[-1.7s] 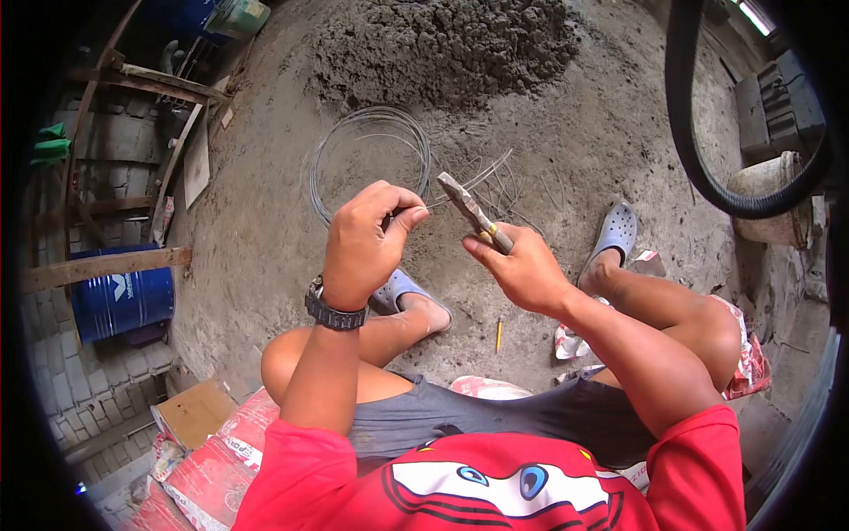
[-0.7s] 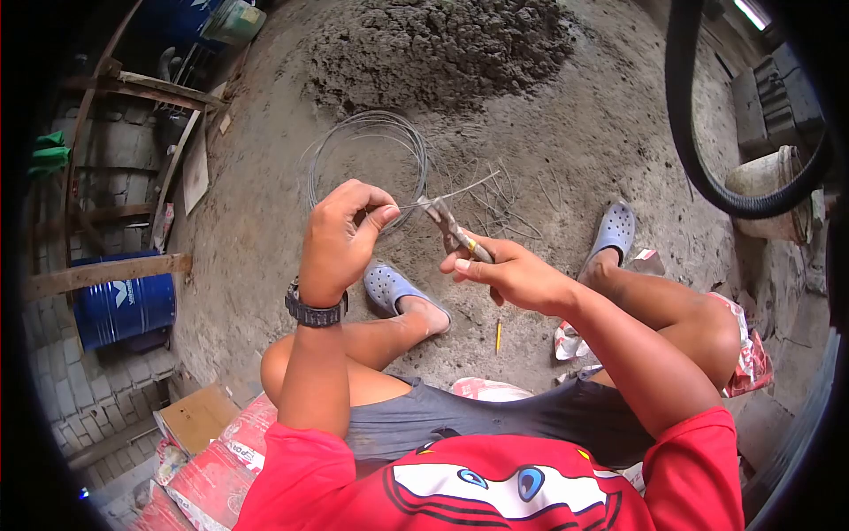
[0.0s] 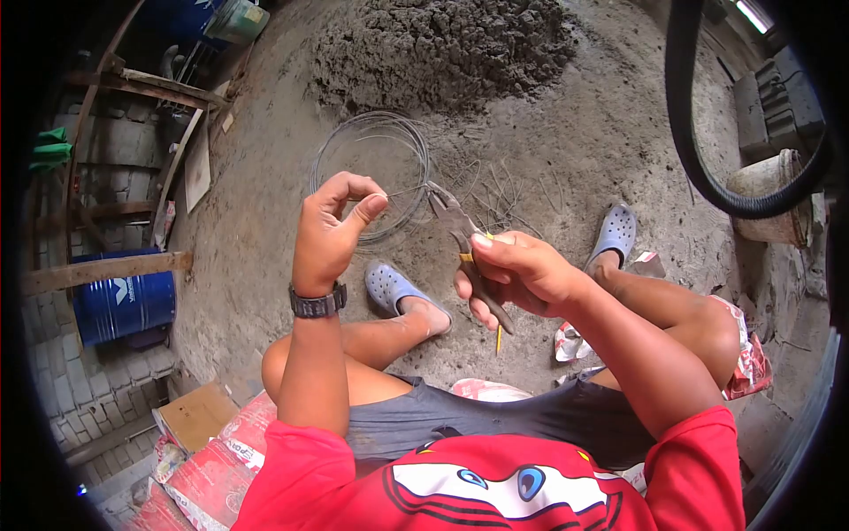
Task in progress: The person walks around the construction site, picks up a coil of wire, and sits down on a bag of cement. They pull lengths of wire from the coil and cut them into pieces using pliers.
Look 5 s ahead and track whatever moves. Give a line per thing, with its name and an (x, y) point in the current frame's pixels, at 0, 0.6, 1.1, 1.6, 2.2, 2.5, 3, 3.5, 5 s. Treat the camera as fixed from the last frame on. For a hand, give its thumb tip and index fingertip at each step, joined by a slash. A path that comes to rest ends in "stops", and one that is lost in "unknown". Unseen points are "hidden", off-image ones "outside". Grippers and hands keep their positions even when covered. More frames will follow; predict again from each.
metal pliers with yellow bands: (464, 239) (491, 236) (479, 258) (558, 186) (473, 234) (465, 236) (467, 225) (465, 231) (461, 225)
long strand of thin wire: (394, 195) (315, 159) (209, 126) (297, 158) (397, 201) (413, 211) (417, 210) (423, 212) (416, 201)
left hand: (384, 197)/(377, 196) (345, 194)/(334, 190) (172, 177)/(179, 158) unknown
right hand: (470, 233)/(481, 277) (482, 252)/(497, 271) (471, 265)/(461, 277) (547, 165)/(531, 172) (472, 258)/(469, 256) (459, 253)/(469, 269) (460, 242)/(486, 269) (460, 249)/(477, 265) (460, 240)/(488, 264)

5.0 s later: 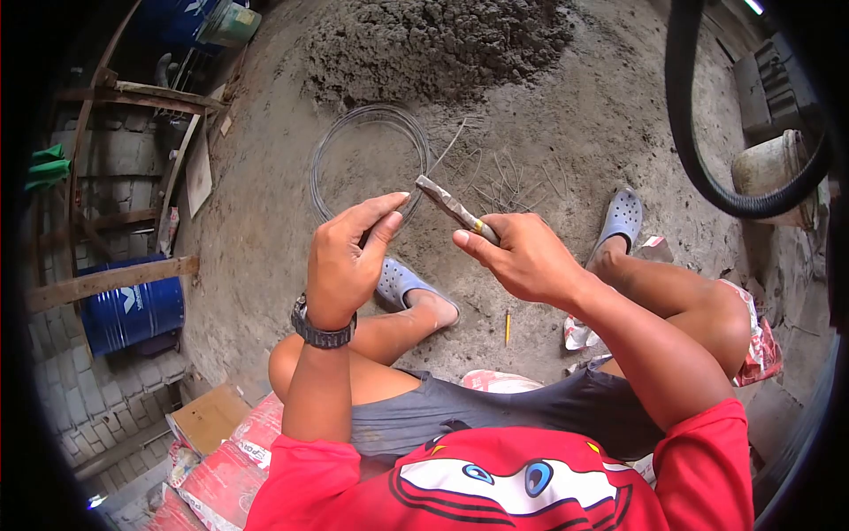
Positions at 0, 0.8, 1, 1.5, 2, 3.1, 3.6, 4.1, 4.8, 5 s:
metal pliers with yellow bands: (462, 215) (459, 215) (458, 258) (462, 226) (503, 178) (473, 216) (471, 223) (469, 221) (504, 210) (495, 231)
long strand of thin wire: (414, 192) (406, 196) (395, 215) (414, 206) (399, 213) (421, 222) (422, 219) (402, 214) (367, 205) (360, 192)
left hand: (394, 212)/(399, 192) (383, 221)/(391, 202) (369, 236)/(382, 221) (414, 224)/(411, 219) (381, 222)/(383, 221) (405, 230)/(409, 226) (401, 227)/(404, 222) (383, 220)/(386, 219) (355, 217)/(350, 220) (344, 206)/(345, 205)
right hand: (461, 230)/(491, 254) (458, 234)/(489, 255) (474, 241)/(492, 308) (458, 240)/(473, 263) (489, 183)/(496, 209) (459, 244)/(485, 257) (468, 247)/(478, 258) (461, 236)/(458, 230) (509, 227)/(524, 227) (483, 242)/(490, 253)

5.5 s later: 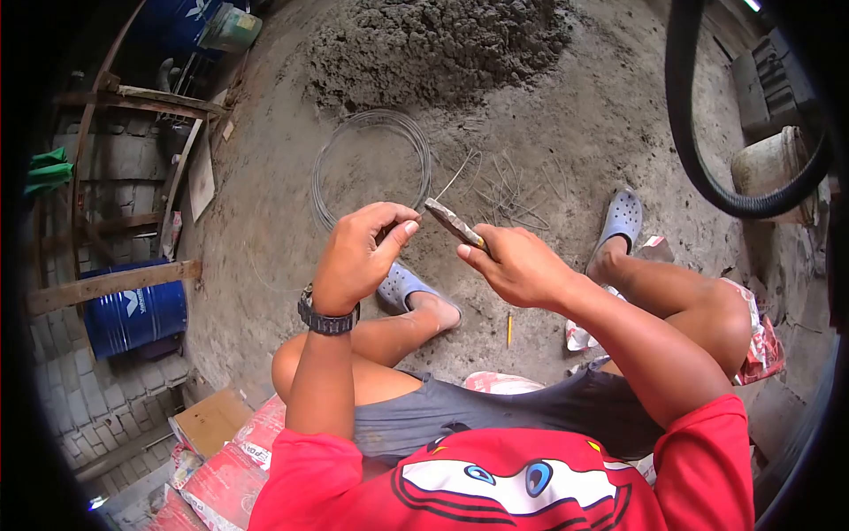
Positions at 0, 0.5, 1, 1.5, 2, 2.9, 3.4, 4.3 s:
metal pliers with yellow bands: (459, 228) (460, 227) (514, 237) (485, 241) (563, 171) (494, 198) (454, 247) (430, 292)
long strand of thin wire: (423, 212) (424, 206) (449, 231) (424, 287) (433, 201) (415, 186) (384, 300) (377, 299)
left hand: (410, 224)/(414, 213) (412, 218)/(418, 207) (434, 247)/(432, 245) (500, 317)/(495, 316) (428, 225)/(428, 220) (405, 207)/(409, 197) (495, 281)/(506, 277) (451, 312)/(490, 308)
right hand: (463, 247)/(480, 253) (464, 247)/(484, 254) (519, 255)/(540, 254) (474, 246)/(488, 262) (555, 126)/(514, 154) (484, 214)/(494, 229) (442, 268)/(449, 296) (422, 314)/(423, 324)

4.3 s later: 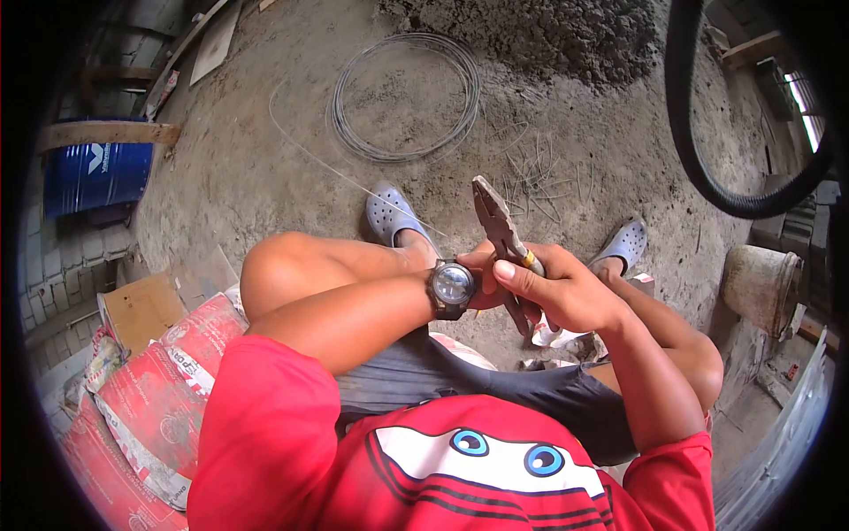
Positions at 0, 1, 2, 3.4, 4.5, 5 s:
metal pliers with yellow bands: (505, 242) (603, 176) (555, 183) (575, 181) (557, 178) (560, 173)
long strand of thin wire: (422, 224) (527, 107) (543, 138) (527, 158) (514, 143) (505, 136)
left hand: (513, 271)/(541, 281) (507, 115)/(509, 110) (523, 147)/(531, 133) (506, 158)/(513, 153) (491, 140)/(497, 138) (482, 134)/(487, 134)
right hand: (497, 264)/(474, 273) (591, 198)/(581, 199) (562, 213)/(568, 220) (571, 180)/(557, 209) (556, 190)/(534, 183) (557, 188)/(540, 198)

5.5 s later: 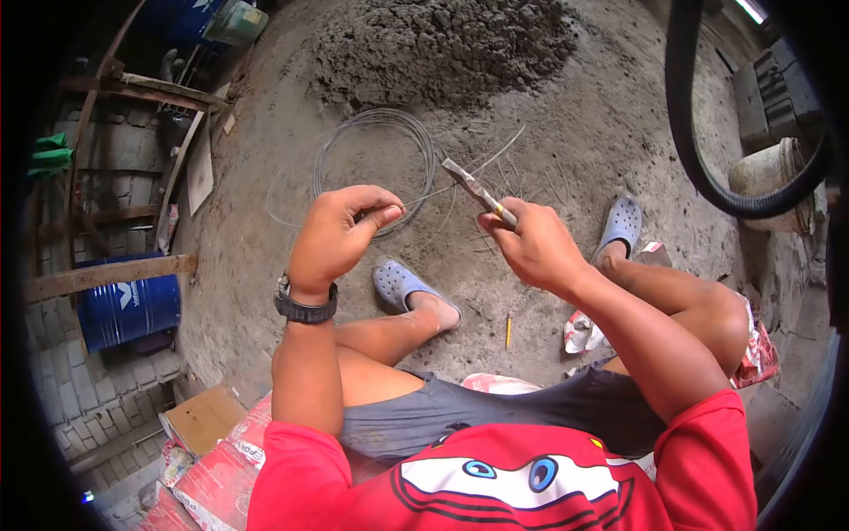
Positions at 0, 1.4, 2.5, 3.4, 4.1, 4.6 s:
metal pliers with yellow bands: (483, 196) (484, 211) (506, 238) (475, 225) (479, 214) (477, 215)
long strand of thin wire: (411, 203) (405, 201) (401, 186) (444, 196) (434, 191) (442, 185)
left hand: (396, 211)/(399, 209) (385, 207)/(389, 206) (383, 192)/(385, 191) (431, 202)/(434, 194) (426, 195)/(421, 194) (424, 196)/(436, 181)
right hand: (488, 221)/(500, 228) (481, 220)/(479, 231) (495, 238)/(491, 253) (478, 245)/(492, 253) (479, 235)/(494, 245) (480, 237)/(493, 244)

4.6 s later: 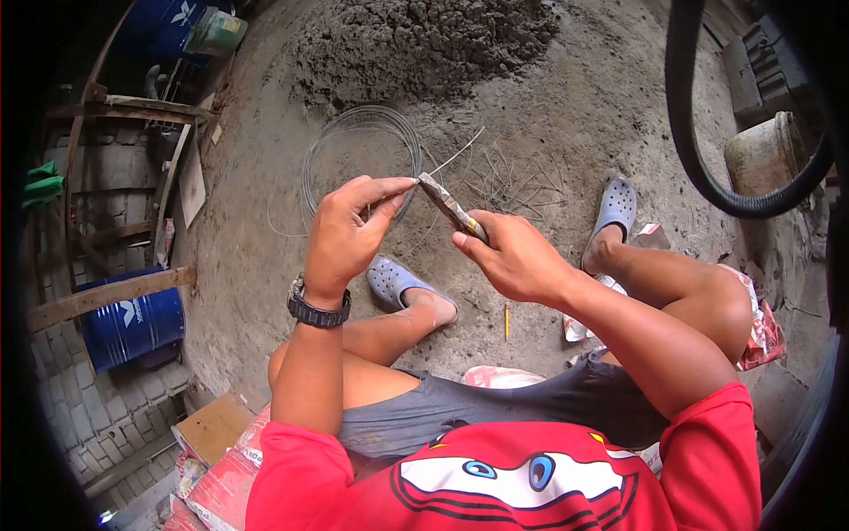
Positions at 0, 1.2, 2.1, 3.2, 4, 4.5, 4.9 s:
metal pliers with yellow bands: (455, 211) (463, 212) (461, 205) (464, 217) (460, 213) (467, 221) (488, 204)
long strand of thin wire: (415, 183) (403, 189) (422, 201) (421, 207) (416, 202) (390, 186) (366, 206)
left hand: (398, 196)/(410, 180) (389, 196)/(387, 199) (408, 203)/(404, 201) (409, 209)/(408, 204) (401, 202)/(400, 201) (377, 192)/(376, 193) (355, 202)/(348, 204)
right hand: (459, 234)/(475, 240) (459, 211)/(446, 226) (462, 223)/(484, 239) (454, 255)/(465, 258) (463, 237)/(469, 247) (460, 218)/(444, 225) (498, 223)/(499, 225)

